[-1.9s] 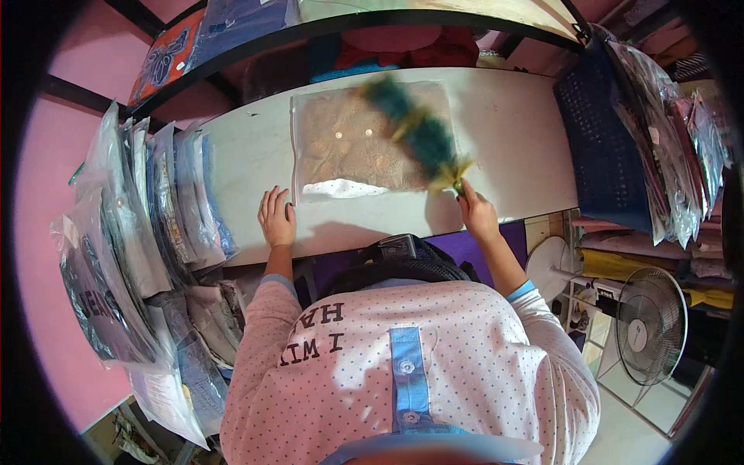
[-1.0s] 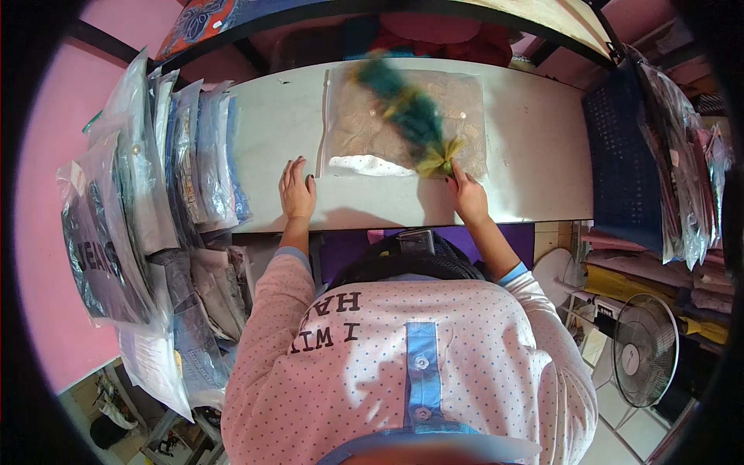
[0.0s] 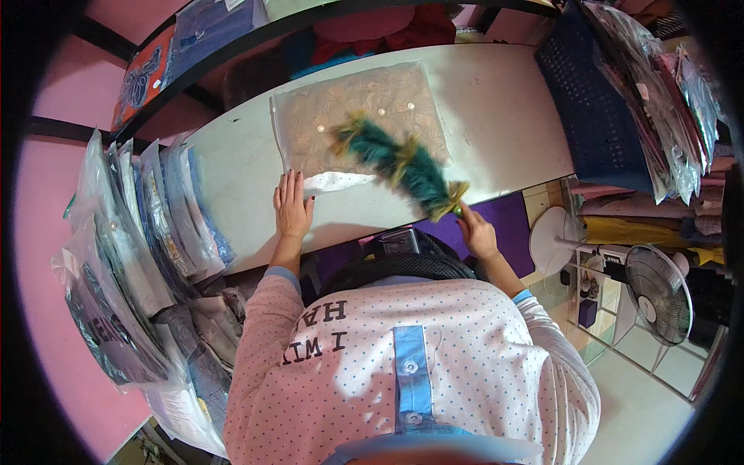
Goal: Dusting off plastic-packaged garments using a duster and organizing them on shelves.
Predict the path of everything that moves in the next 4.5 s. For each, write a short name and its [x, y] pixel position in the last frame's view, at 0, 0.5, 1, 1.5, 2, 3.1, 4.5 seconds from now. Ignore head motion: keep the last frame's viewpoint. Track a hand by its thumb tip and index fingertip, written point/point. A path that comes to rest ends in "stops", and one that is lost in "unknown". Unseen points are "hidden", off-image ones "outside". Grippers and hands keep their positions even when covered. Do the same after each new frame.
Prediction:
teal and yellow feather duster: [409, 170] [427, 115] [323, 155] [374, 104] [445, 102] [480, 80] [480, 80]
brown garment in ESSENTIALS plastic bag: [356, 126] [356, 126] [356, 126] [356, 126] [356, 126] [338, 136] [243, 81]
left hand: [310, 197]/[298, 172] [309, 196]/[298, 173] [309, 198]/[299, 176] [309, 199]/[300, 177] [291, 188]/[283, 172] [271, 65]/[269, 38] [260, 182]/[243, 172]
right hand: [459, 221]/[461, 201] [443, 180]/[447, 159] [390, 171]/[382, 152] [422, 155]/[420, 134] [471, 164]/[477, 143] [394, 142]/[387, 138] [262, 50]/[252, 40]

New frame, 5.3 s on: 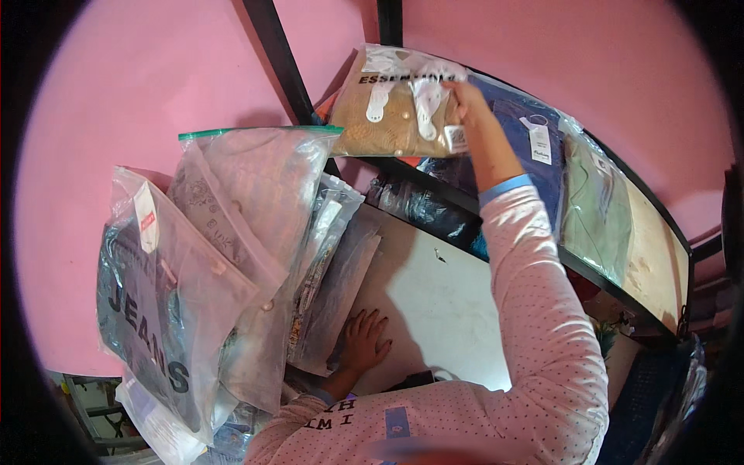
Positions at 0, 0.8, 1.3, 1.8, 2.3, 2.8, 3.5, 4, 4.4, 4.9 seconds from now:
brown garment in ESSENTIALS plastic bag: [399, 105] [426, 87] [404, 86] [403, 90] [412, 108] stops
dark jeans in JEANS plastic bag: [163, 314] [163, 314] [163, 314] [163, 314] [163, 314] [163, 314] [145, 335] [139, 296] [296, 344] [488, 352]
left hand: [387, 342]/[384, 319] [403, 337]/[401, 314] [391, 340]/[389, 318] [391, 339]/[389, 318] [393, 332]/[391, 310] [269, 318]/[228, 291] [177, 288]/[150, 266] [170, 286]/[157, 275] [247, 359]/[208, 314] [415, 327]/[418, 307]
right hand: [437, 80]/[430, 84] [453, 84]/[474, 72] [381, 126]/[381, 119] [394, 146]/[401, 113] [463, 316]/[461, 303] [495, 343]/[494, 334] [544, 361]/[543, 355] [570, 382]/[572, 376] [576, 392]/[587, 385] [549, 412]/[577, 403]

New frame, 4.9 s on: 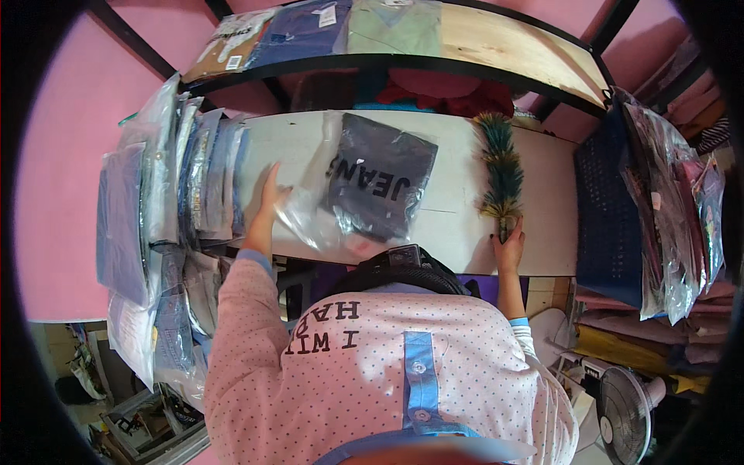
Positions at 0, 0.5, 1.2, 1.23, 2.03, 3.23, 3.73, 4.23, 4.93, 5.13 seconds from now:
teal and yellow feather duster: [502, 177] [505, 174] [437, 158] [439, 156] [346, 191] [324, 174] [391, 141] [395, 169] [415, 173] [338, 210]
dark jeans in JEANS plastic bag: [363, 183] [370, 188] [350, 175] [350, 176] [334, 181] stops
left hand: [282, 181]/[277, 165] [324, 223]/[309, 209] [309, 238]/[308, 238] [316, 241]/[316, 241] [269, 251]/[267, 243] [285, 226]/[282, 209] stops
right hand: [492, 236]/[519, 215] [500, 231]/[506, 222] [440, 225]/[446, 219] [441, 221]/[447, 217] [395, 235]/[402, 224] [374, 205]/[386, 198] [396, 198]/[410, 201] [405, 238]/[416, 241] [414, 241]/[425, 245] [391, 253]/[405, 251]

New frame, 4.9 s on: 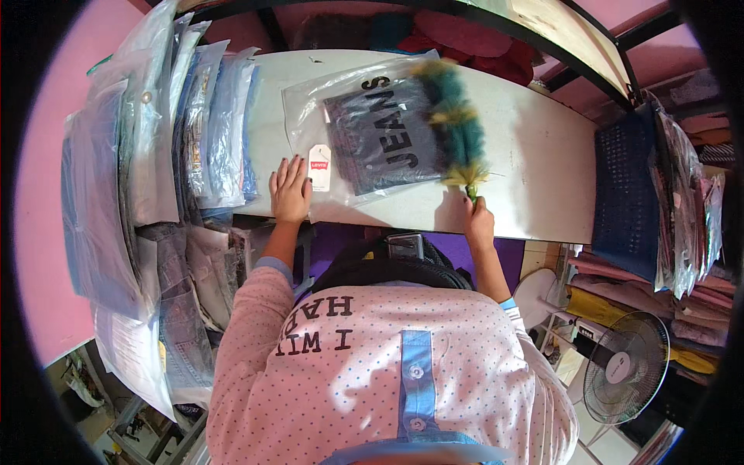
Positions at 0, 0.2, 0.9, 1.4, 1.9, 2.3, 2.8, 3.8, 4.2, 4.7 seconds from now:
teal and yellow feather duster: [458, 130] [369, 164] [374, 127] [359, 110] [440, 89] [466, 128] [423, 155] [522, 132] stops
dark jeans in JEANS plastic bag: [370, 134] [370, 134] [370, 134] [370, 134] [370, 134] [370, 134] [370, 134] [366, 143] [387, 55] [399, 119]
left hand: [305, 182]/[302, 160] [307, 181]/[301, 160] [306, 182]/[302, 161] [305, 183]/[301, 162] [304, 185]/[301, 162] [301, 184]/[300, 161] [300, 183]/[297, 161] [281, 119]/[279, 116] [245, 81]/[245, 79] [296, 168]/[297, 156]
right hand: [460, 201]/[468, 206] [437, 213]/[449, 211] [423, 186]/[435, 184] [414, 162]/[428, 158] [447, 162]/[459, 164] [460, 205]/[469, 207] [453, 222]/[464, 223] [426, 92]/[432, 87] [498, 71]/[501, 54] [522, 184]/[532, 174]

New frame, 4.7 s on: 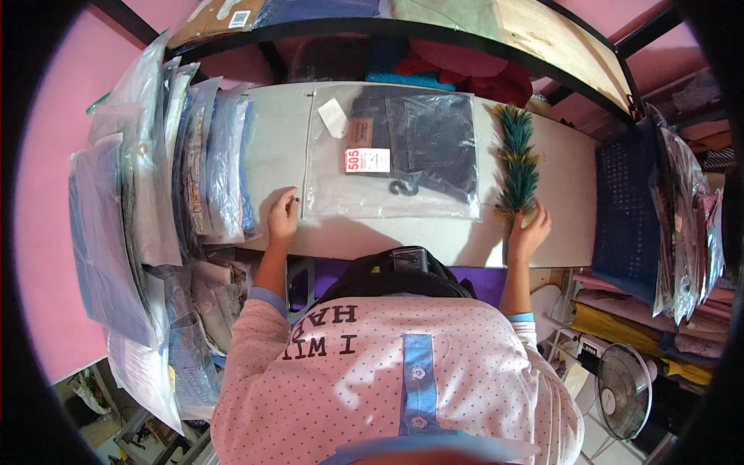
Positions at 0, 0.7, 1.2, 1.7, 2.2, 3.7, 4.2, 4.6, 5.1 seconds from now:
teal and yellow feather duster: [517, 172] [430, 152] [355, 147] [352, 217] [358, 185] [378, 212] [488, 183] [470, 156] [358, 160]
left hand: [296, 200]/[297, 188] [305, 207]/[305, 198] [306, 208]/[305, 198] [300, 209]/[280, 188] unknown
right hand: [519, 215]/[530, 205] [443, 222]/[450, 196] [411, 194]/[410, 169] [425, 249]/[415, 227] [426, 237]/[424, 214] [440, 255]/[440, 234] [477, 256]/[489, 238] [463, 227]/[470, 207] [421, 200]/[420, 178]

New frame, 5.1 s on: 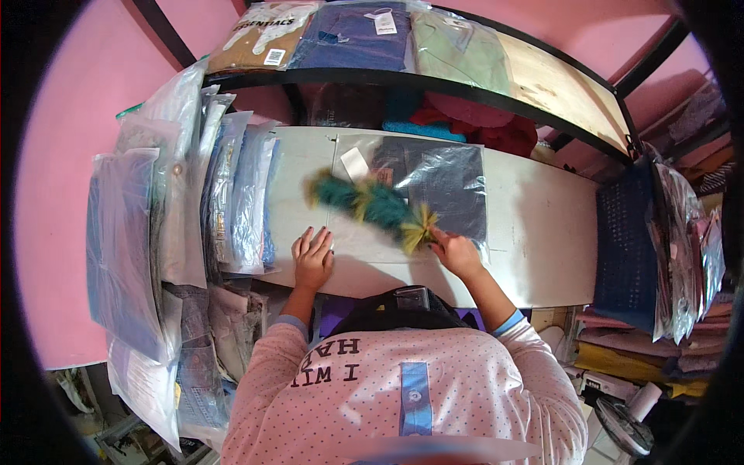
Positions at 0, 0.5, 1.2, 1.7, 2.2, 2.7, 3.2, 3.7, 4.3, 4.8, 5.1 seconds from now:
teal and yellow feather duster: [377, 206] [448, 164] [546, 223] [551, 229] stops
dark jeans in JEANS plastic bag: [409, 195] [409, 195] [409, 195] [442, 203] [446, 208] [449, 223] [457, 217] [459, 219] [457, 215] [466, 207] [440, 234]
left hand: [328, 252]/[328, 233] [328, 252]/[330, 233] [348, 219]/[350, 208] [409, 252]/[418, 246] [362, 219]/[380, 210] [355, 251]/[370, 245] [374, 231]/[375, 225] [394, 225]/[403, 219] [379, 232]/[404, 222] [410, 123]/[411, 143] [405, 181]/[395, 169]
right hand: [434, 245]/[434, 224] [447, 228]/[452, 209] [537, 268]/[549, 259] [503, 234]/[517, 216] [451, 283]/[441, 266] [474, 297]/[467, 283] [490, 284]/[485, 287] [498, 276]/[503, 263] [484, 278]/[484, 259] [547, 185]/[538, 195] [506, 207]/[514, 199]

